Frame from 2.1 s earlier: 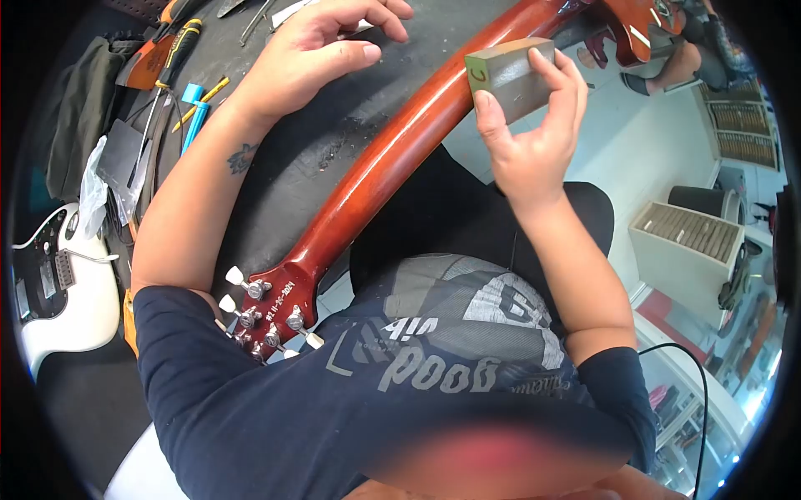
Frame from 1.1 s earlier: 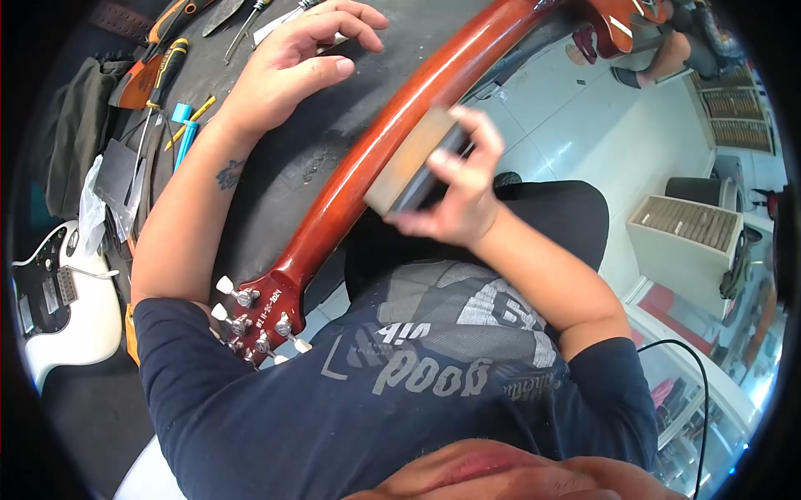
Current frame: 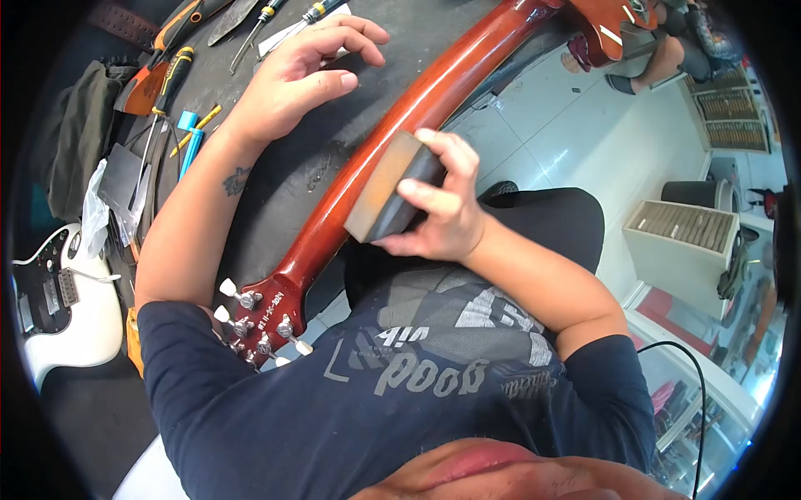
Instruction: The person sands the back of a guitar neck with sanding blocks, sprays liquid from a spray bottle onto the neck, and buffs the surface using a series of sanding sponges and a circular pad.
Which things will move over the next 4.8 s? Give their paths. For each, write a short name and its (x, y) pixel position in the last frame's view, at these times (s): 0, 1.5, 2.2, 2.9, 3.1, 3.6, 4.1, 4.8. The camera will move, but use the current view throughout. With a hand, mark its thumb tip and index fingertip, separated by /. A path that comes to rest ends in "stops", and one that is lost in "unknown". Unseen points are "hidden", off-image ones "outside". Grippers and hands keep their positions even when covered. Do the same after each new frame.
green and orange sanding block: (394, 187) outside outside stops
grey-blue sanding block: hidden hidden outside (304, 38) (310, 38) (308, 31) (311, 33) hidden
left hand: (350, 86)/(373, 67) (358, 93)/(366, 80) outside outside (280, 3)/(332, 0) outside (284, 0)/outside outside
right hand: (386, 214)/(419, 152) outside (285, 33)/outside (513, 413)/(482, 362) (571, 332)/(547, 266) (473, 280)/(462, 250) (570, 300)/(538, 257) (495, 357)/(480, 325)

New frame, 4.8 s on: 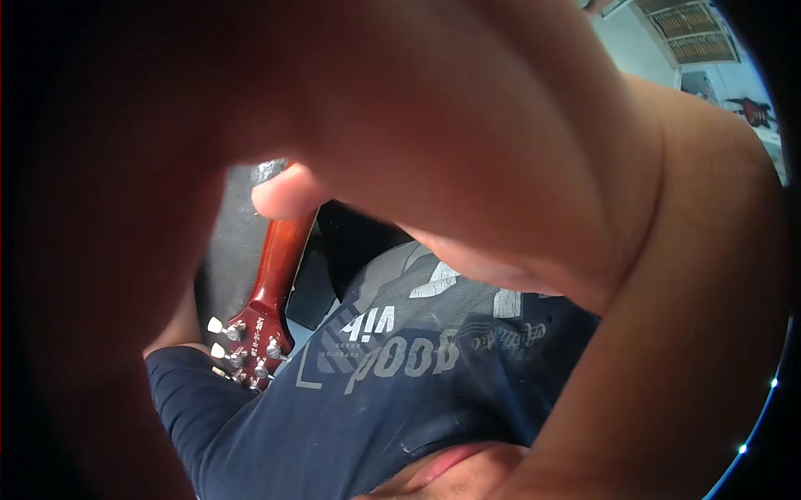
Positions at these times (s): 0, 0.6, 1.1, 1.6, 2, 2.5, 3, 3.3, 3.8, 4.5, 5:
grey-blue sanding block: hidden hidden (213, 104) (205, 115) (199, 124) (212, 106) (204, 73) (202, 70) (205, 67) (203, 70) (209, 69)
left hand: (170, 49)/(223, 22) (169, 55)/(224, 35) (152, 56)/(219, 17) (148, 58)/(217, 15) (147, 62)/(215, 16) (167, 48)/(219, 12) (166, 59)/(222, 27) (166, 58)/(219, 26) (175, 49)/(212, 20) stops
right hand: (462, 355)/(439, 323) (445, 380)/(418, 348) (413, 383)/(389, 349) (393, 382)/(370, 348) (461, 394)/(428, 351) (480, 381)/(448, 354) (693, 460)/(522, 448) outside/(497, 382) unknown

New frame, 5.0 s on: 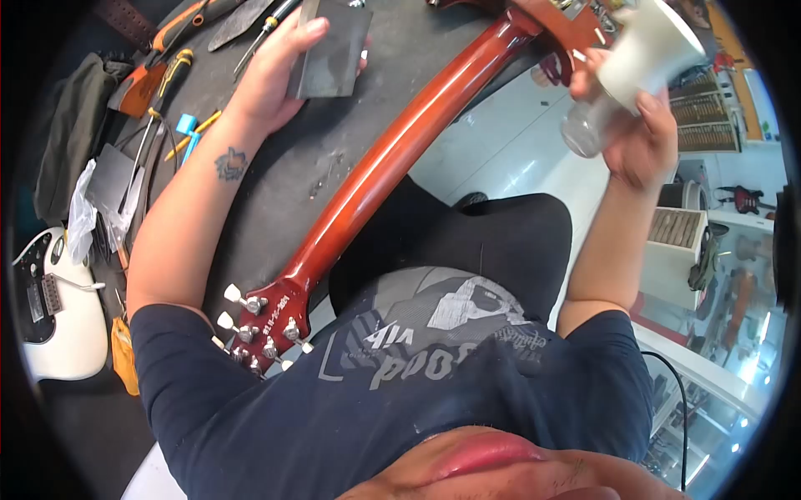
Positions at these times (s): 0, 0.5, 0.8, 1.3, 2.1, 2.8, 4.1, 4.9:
grey-blue sanding block: (330, 50) (332, 55) (331, 58) (332, 56) (331, 53) (337, 55) (413, 164) (396, 190)
white spray bottle with clear base: (630, 77) (518, 206) (471, 256) (524, 175) (491, 208) outside (164, 54) (164, 54)
left hand: (317, 21)/(350, 18) (328, 18)/(362, 4) (322, 20)/(359, 9) (322, 22)/(358, 12) (327, 23)/(358, 9) (345, 40)/(355, 15) (381, 85)/(387, 39) (381, 84)/(383, 42)
right hand: (643, 98)/(618, 42) (509, 249)/(488, 209) (484, 304)/(444, 243) (513, 205)/(484, 158) (491, 244)/(462, 195) outside (415, 181)/(422, 132) (411, 198)/(413, 153)

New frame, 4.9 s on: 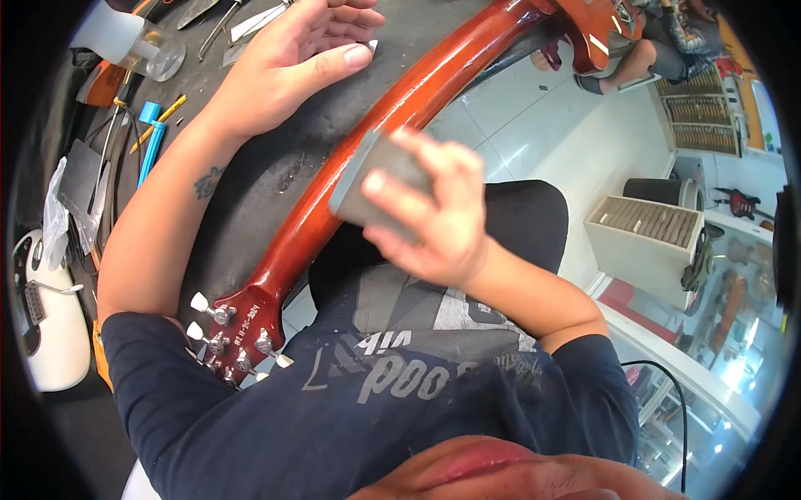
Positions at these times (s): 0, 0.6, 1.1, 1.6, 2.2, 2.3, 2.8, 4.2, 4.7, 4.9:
grey-blue sanding block: (379, 185) (381, 192) (419, 141) (483, 93) (492, 72) (387, 151) (496, 65) (375, 164) (370, 149) (463, 80)
right hand: (397, 194)/(401, 143) (395, 195)/(396, 149) (401, 191)/(416, 141) (415, 144)/(447, 101) (428, 109)/(482, 72) (379, 178)/(415, 133) (425, 98)/(485, 62) (395, 172)/(399, 120) (386, 196)/(375, 136) (426, 130)/(430, 78)

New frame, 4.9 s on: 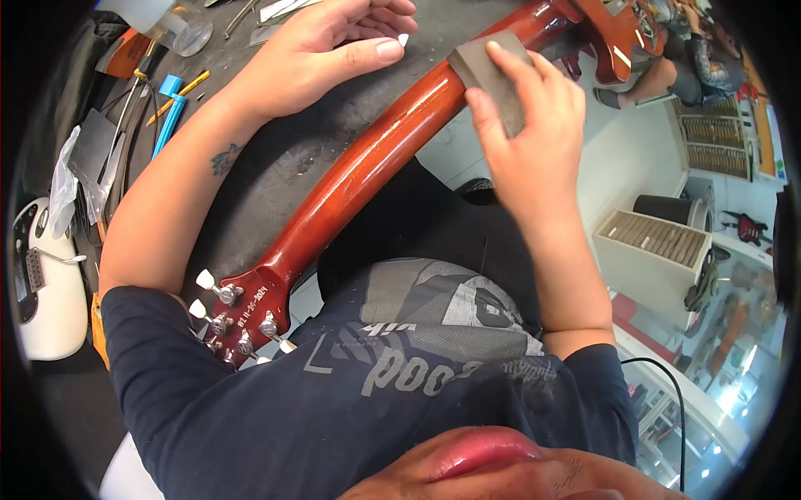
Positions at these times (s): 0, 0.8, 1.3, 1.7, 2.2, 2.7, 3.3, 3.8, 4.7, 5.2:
grey-blue sanding block: (493, 77) (501, 84) (454, 113) (443, 122) (492, 87) (408, 132) (378, 140) (408, 91) outside outside
left hand: (390, 55)/(407, 14) (391, 51)/(413, 13) (392, 47)/(410, 10) (392, 48)/(412, 10) (393, 48)/(413, 11) (394, 42)/(417, 9) (394, 42)/(415, 11) (387, 44)/(412, 11) outside outside
right hand: (452, 123)/(462, 72) (449, 132)/(482, 88) (447, 144)/(484, 101) (426, 158)/(462, 120) (442, 126)/(485, 92) (411, 153)/(442, 118) (400, 163)/(414, 112) (406, 145)/(413, 91) outside unknown

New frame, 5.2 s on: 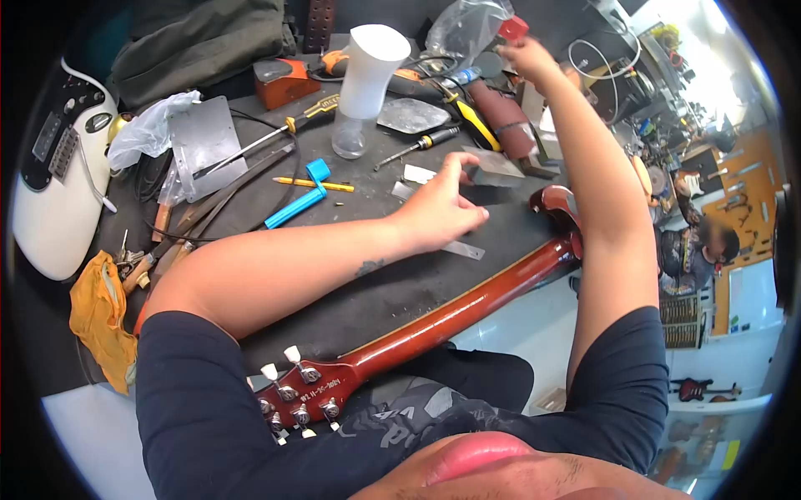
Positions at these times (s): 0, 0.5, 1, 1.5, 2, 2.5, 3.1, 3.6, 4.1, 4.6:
white spray bottle with clear base: (365, 87) (365, 87) (365, 83) (367, 112) (450, 244) (409, 273) (403, 294) (480, 204) (462, 191) (458, 181)
round grey and yellow pad: (489, 64) (506, 54) (601, 320) (614, 366) (608, 373) (601, 369) (597, 371) (554, 344) (461, 337) (517, 311)
left hand: (482, 211)/(472, 164) (480, 214)/(470, 168) (449, 96)/(385, 8) (429, 167)/(452, 144) (486, 325)/(502, 296) (445, 350)/(463, 316) (441, 355)/(462, 325) (525, 276)/(547, 253) (528, 231)/(537, 206) (532, 176)/(533, 158)
right hand: (495, 53)/(504, 60) (511, 53)/(518, 63) (603, 320)/(604, 303) (621, 367)/(619, 345) (624, 376)/(614, 355) (615, 372)/(609, 357) (611, 372)/(606, 360) (565, 339)/(559, 331) (470, 340)/(478, 339) (504, 314)/(507, 317)

